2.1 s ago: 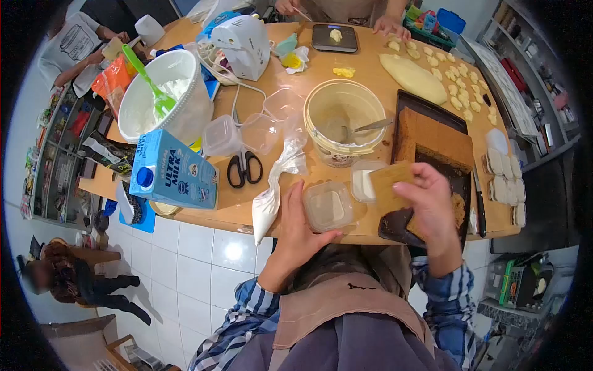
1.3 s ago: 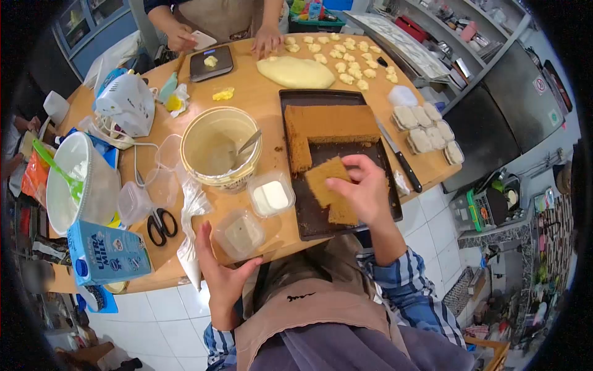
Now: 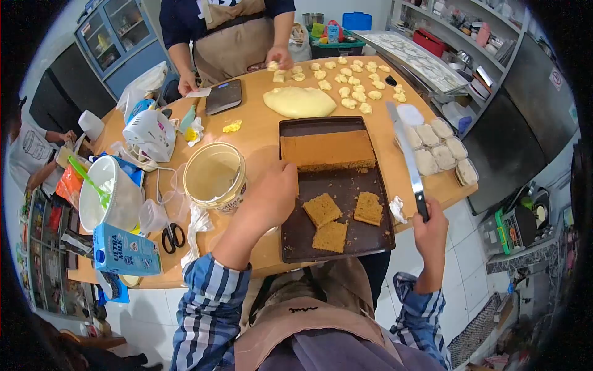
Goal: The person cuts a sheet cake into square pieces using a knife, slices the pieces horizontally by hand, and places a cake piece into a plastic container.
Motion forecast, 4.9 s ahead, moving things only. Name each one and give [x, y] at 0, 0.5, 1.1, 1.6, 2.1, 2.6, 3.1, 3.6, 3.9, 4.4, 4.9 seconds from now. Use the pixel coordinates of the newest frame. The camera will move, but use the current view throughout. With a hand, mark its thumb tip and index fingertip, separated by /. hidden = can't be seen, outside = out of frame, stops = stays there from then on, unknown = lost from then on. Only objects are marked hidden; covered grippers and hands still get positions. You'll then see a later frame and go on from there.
long serrated knife with black handle: [410, 161] [396, 207] [395, 218] [396, 212] [393, 207] [394, 211] [387, 212] [381, 209] [381, 206] [389, 204] [390, 199]
left hand: [291, 188]/[292, 168] [317, 174]/[308, 156] [360, 166]/[356, 131] [368, 167]/[363, 131] [368, 166]/[363, 132] [368, 164]/[362, 135] [368, 165]/[362, 131] [368, 164]/[362, 134] [369, 163]/[362, 133] [369, 161]/[361, 136] [368, 158]/[358, 139]
right hand: [417, 215]/[422, 200] [408, 262]/[415, 241] [409, 271]/[416, 251] [409, 260]/[414, 243] [406, 251]/[410, 236] [410, 258]/[414, 241] [405, 254]/[408, 236] [397, 248]/[401, 231] [396, 246]/[400, 228] [404, 248]/[409, 232] [402, 240]/[406, 222]

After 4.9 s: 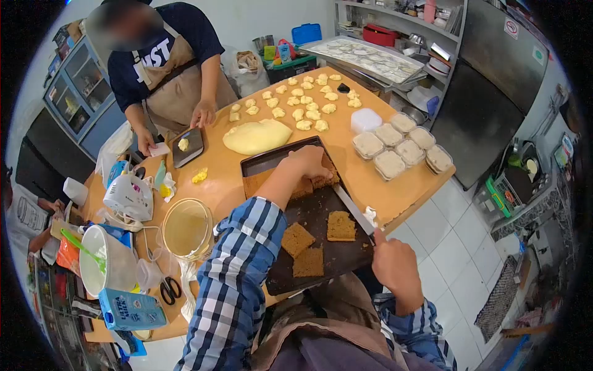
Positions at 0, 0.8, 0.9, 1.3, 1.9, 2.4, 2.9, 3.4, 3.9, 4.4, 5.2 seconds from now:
long serrated knife with black handle: [358, 213] [352, 203] [351, 202] [349, 203] [345, 199] [356, 193] [352, 203] [354, 203] [358, 215] [329, 231] [359, 219]
thick block of cake: [325, 177] [325, 171] [325, 170] [324, 168] [325, 164] [330, 148] [329, 161] [329, 164] [318, 177] [295, 200] [285, 220]
left hand: [330, 177]/[317, 159] [331, 172]/[318, 153] [330, 172]/[317, 153] [331, 169]/[317, 155] [332, 166]/[317, 144] [339, 152]/[317, 124] [333, 171]/[320, 142] [338, 154]/[316, 143] [309, 156]/[302, 161] [279, 184]/[281, 178] [266, 218]/[282, 205]
right hand: [378, 251]/[380, 232] [369, 234]/[370, 218] [372, 236]/[373, 219] [371, 236]/[371, 220] [366, 231]/[365, 214] [375, 225]/[377, 206] [368, 234]/[370, 218] [373, 239]/[375, 221] [380, 266]/[379, 240] [372, 291]/[366, 268] [393, 283]/[395, 263]

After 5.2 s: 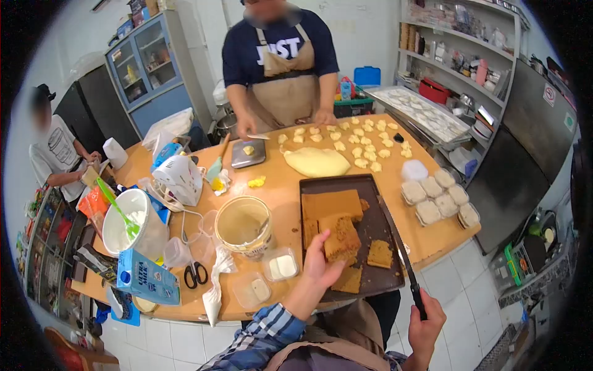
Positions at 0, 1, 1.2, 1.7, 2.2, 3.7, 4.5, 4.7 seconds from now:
long serrated knife with black handle: [400, 249] [397, 227] [394, 222] [395, 220] [395, 222] [364, 261] [359, 264] [359, 265]
thick block of cake: [340, 237] [329, 233] [346, 234] [363, 241] [357, 243] [335, 247] stops
left hand: [326, 231]/[340, 224] [344, 246]/[320, 222] [350, 252]/[334, 223] [357, 259]/[370, 240] [323, 261]/[333, 246] [325, 253]/[340, 234] stops
right hand: [416, 309]/[422, 290] [389, 287]/[390, 274] [380, 262]/[380, 251] [375, 247]/[376, 242] [380, 245]/[378, 240] [376, 312]/[381, 297] stops

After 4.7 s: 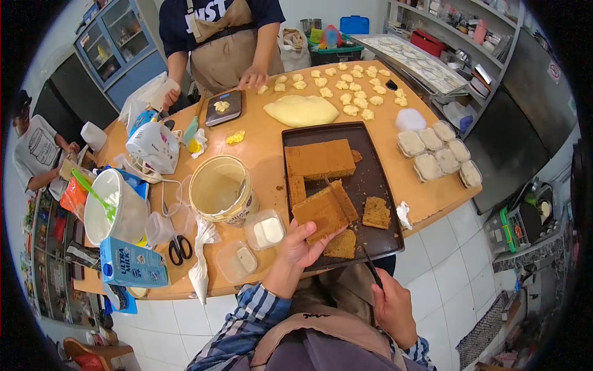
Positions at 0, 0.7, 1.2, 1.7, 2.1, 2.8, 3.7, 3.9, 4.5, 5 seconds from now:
left hand: [311, 224]/[328, 195] [315, 229]/[330, 196] [314, 227]/[330, 196] [313, 228]/[328, 195] [317, 228]/[328, 196] [319, 231]/[328, 196] [321, 227]/[329, 195] [320, 228]/[329, 195] [322, 228]/[329, 196] [327, 227]/[332, 197]

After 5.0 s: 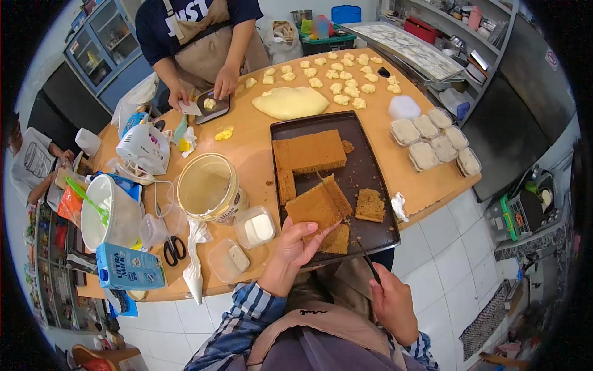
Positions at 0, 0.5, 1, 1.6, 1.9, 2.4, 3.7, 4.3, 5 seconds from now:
long serrated knife with black handle: [348, 224] [350, 220] [348, 222] [349, 221] [347, 217] [343, 213] [373, 187] [366, 191] [342, 184]
thick block of cake: [315, 207] [322, 206] [314, 204] [318, 205] [315, 202] [314, 200] [324, 206] [344, 206] [321, 217]
narrow cake edge offcut: hidden hidden hidden [337, 195] [334, 191] [334, 188] [351, 186] stops
left hand: [314, 224]/[321, 191] [323, 224]/[326, 194] [315, 218]/[319, 188] [319, 220]/[324, 190] [317, 217]/[322, 187] [314, 213]/[319, 189] [339, 220]/[320, 189] [348, 236]/[327, 186] [291, 196]/[328, 195]
right hand: [370, 283]/[375, 264] [372, 275]/[376, 257] [369, 272]/[372, 255] [367, 265]/[371, 250] [363, 261]/[368, 246] [360, 256]/[363, 241] [356, 233]/[353, 221] [366, 217]/[350, 215] [340, 214]/[333, 213]

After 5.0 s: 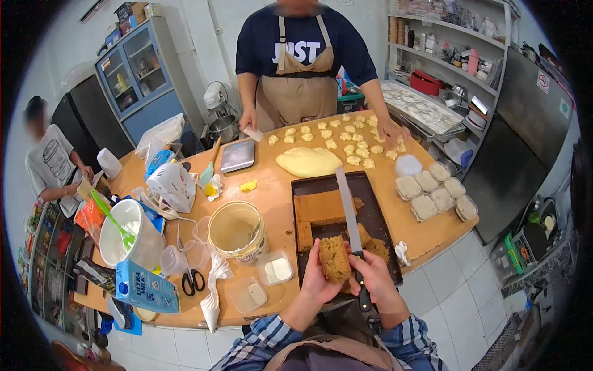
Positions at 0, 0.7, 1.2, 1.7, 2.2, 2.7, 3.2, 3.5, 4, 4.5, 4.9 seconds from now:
long serrated knife with black handle: [353, 232] [346, 247] [339, 271] [337, 273] [338, 274] [338, 276] [340, 276] [340, 274] stops
thick block of cake: [335, 259] [313, 245] [313, 249] [313, 250] [313, 250] [313, 251] [316, 252] [317, 250] stops
left hand: [311, 241]/[341, 241] [280, 236]/[313, 230] [280, 234]/[312, 228] [281, 233]/[313, 229] [282, 232]/[315, 230] [283, 233]/[315, 230] [288, 234]/[319, 232] [289, 234]/[320, 233] [293, 232]/[323, 233] stops
right hand: [351, 256]/[345, 256] [362, 306]/[367, 285] [358, 315]/[361, 295] [360, 317]/[361, 298] [356, 318]/[360, 297] [356, 319]/[360, 298] [360, 316]/[362, 297] [359, 314]/[362, 295] [358, 308]/[362, 292] stops

